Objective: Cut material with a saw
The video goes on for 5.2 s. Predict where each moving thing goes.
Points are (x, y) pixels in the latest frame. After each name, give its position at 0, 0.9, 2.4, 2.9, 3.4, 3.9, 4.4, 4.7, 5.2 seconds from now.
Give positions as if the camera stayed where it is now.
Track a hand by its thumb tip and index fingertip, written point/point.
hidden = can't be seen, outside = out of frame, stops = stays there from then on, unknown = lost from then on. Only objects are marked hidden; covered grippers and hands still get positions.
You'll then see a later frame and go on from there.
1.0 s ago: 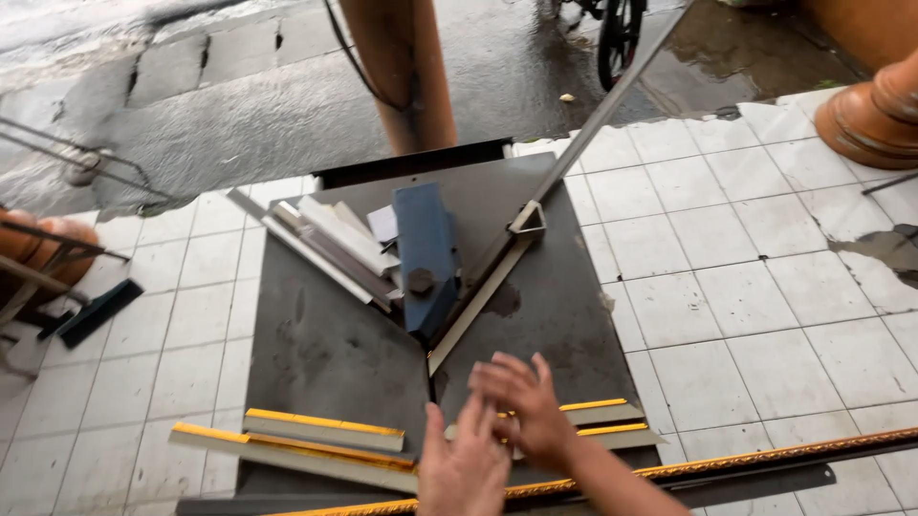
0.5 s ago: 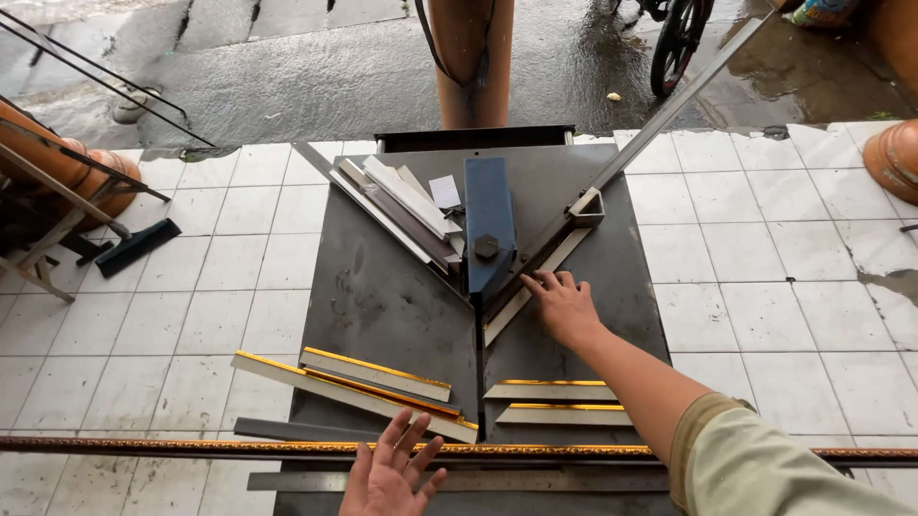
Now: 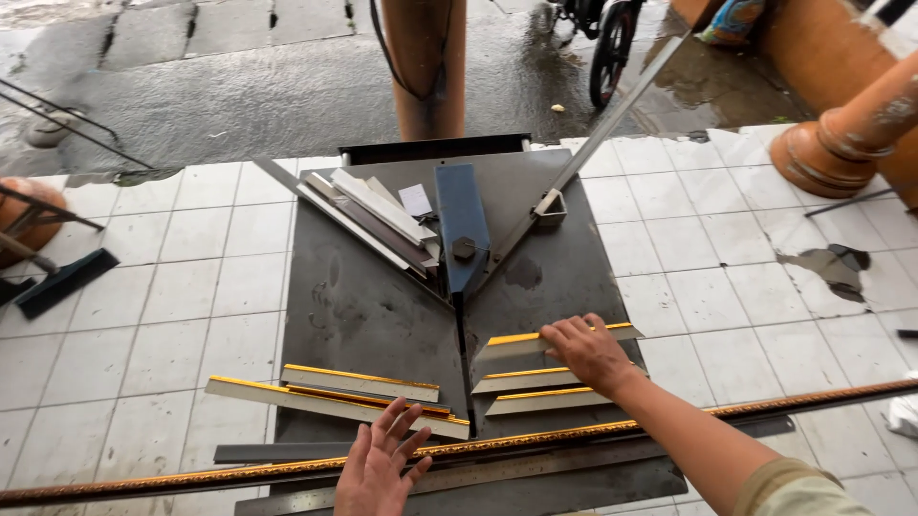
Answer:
short gold-edged frame strip: (556, 340) (559, 381) stops
long gold-edged frame strip: (337, 407) (337, 407) (340, 403) (342, 409) (355, 381) (349, 399) (394, 305) (391, 296) (387, 291)
left hand: (362, 420)/(404, 399) (438, 395)/(483, 374) (336, 451)/(361, 435) (349, 445)/(373, 429) (349, 448)/(371, 434) (342, 455)/(365, 440) (357, 445)/(380, 431) (355, 446)/(379, 434) (347, 438)/(357, 460)
right hand: (548, 348)/(543, 334) (456, 480)/(419, 428) (444, 433)/(459, 407) (456, 423)/(458, 420) (467, 394)/(466, 392) (447, 395)/(455, 413) (481, 356)/(473, 353) (475, 358)/(491, 347) (579, 320)/(555, 341)

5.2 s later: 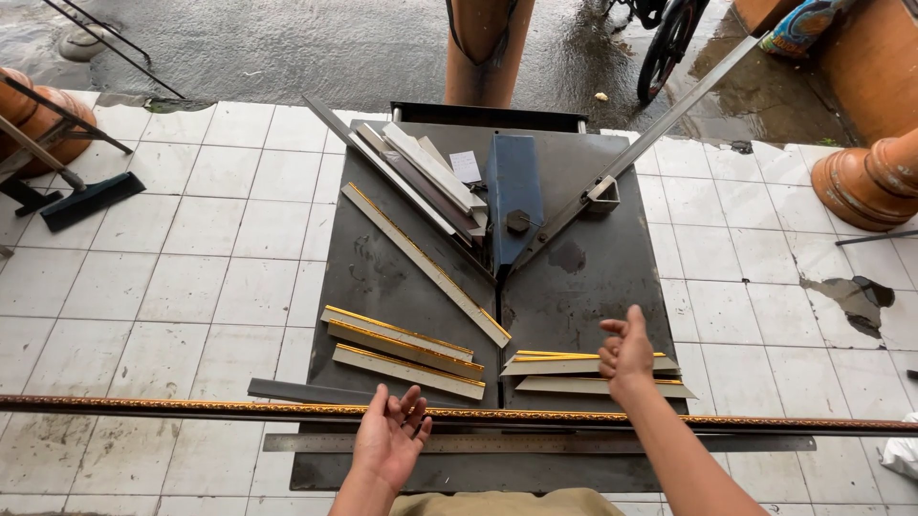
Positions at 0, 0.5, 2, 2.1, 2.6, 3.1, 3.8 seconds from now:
dark grey frame strip: (354, 397) (354, 397) (354, 397) (354, 397) (372, 389) (382, 381) (380, 385)
left hand: (380, 388)/(391, 410) (398, 381)/(421, 378) (428, 400)/(441, 329) (417, 408)/(429, 326) (414, 399)/(420, 325) (438, 373)/(441, 323) (455, 313)/(449, 268)
right hand: (626, 307)/(596, 325) (590, 368)/(584, 356) (558, 322)/(578, 292) stops

